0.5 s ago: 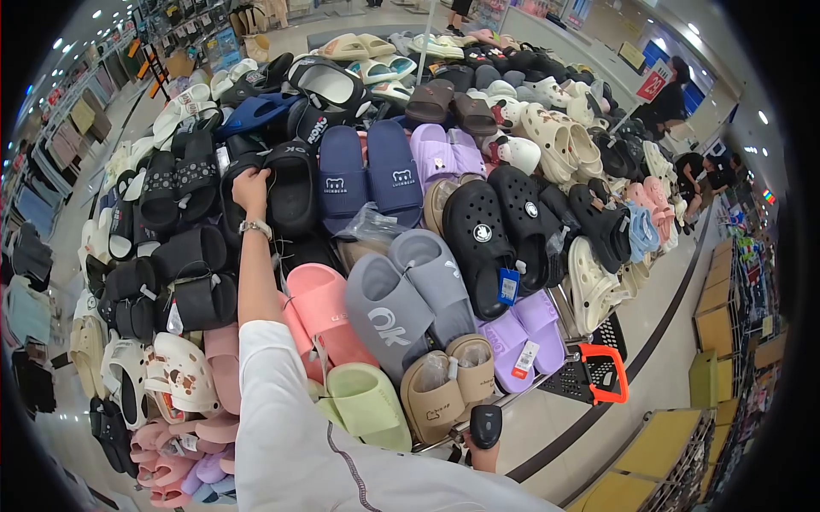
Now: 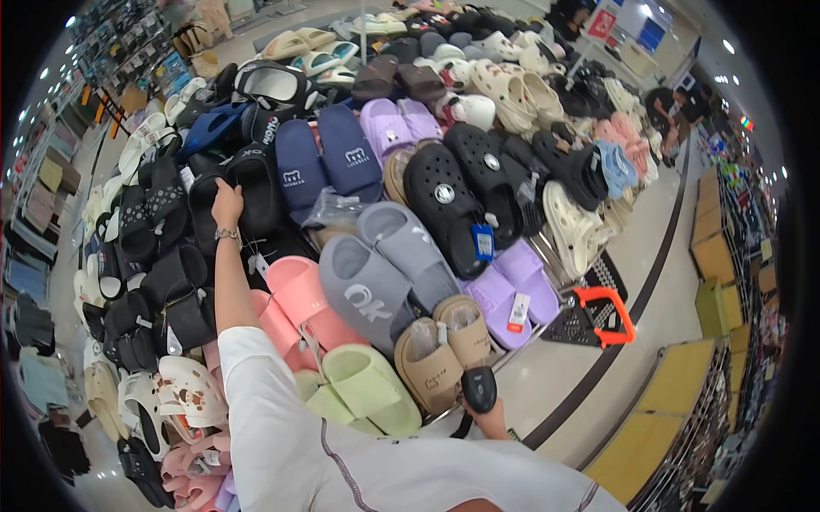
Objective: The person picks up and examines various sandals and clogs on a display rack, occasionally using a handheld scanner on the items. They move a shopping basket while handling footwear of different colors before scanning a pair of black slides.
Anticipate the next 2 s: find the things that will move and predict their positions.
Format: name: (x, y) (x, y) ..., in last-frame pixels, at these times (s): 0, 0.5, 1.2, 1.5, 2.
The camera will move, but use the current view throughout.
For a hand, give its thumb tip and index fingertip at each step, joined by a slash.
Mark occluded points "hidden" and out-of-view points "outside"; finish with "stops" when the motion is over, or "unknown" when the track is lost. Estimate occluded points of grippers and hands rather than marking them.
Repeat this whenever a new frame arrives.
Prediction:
black handheld scanner: (479, 388) (535, 366) (604, 321) (639, 284) (624, 303)
left hand: (241, 187)/(218, 181) (436, 345)/(431, 315) (605, 357)/(597, 338) (511, 356)/(492, 352) (465, 365)/(445, 347)
right hand: (464, 401)/(469, 400) (514, 384)/(517, 373) (596, 345)/(593, 331) (628, 298)/(628, 296) (612, 309)/(612, 307)

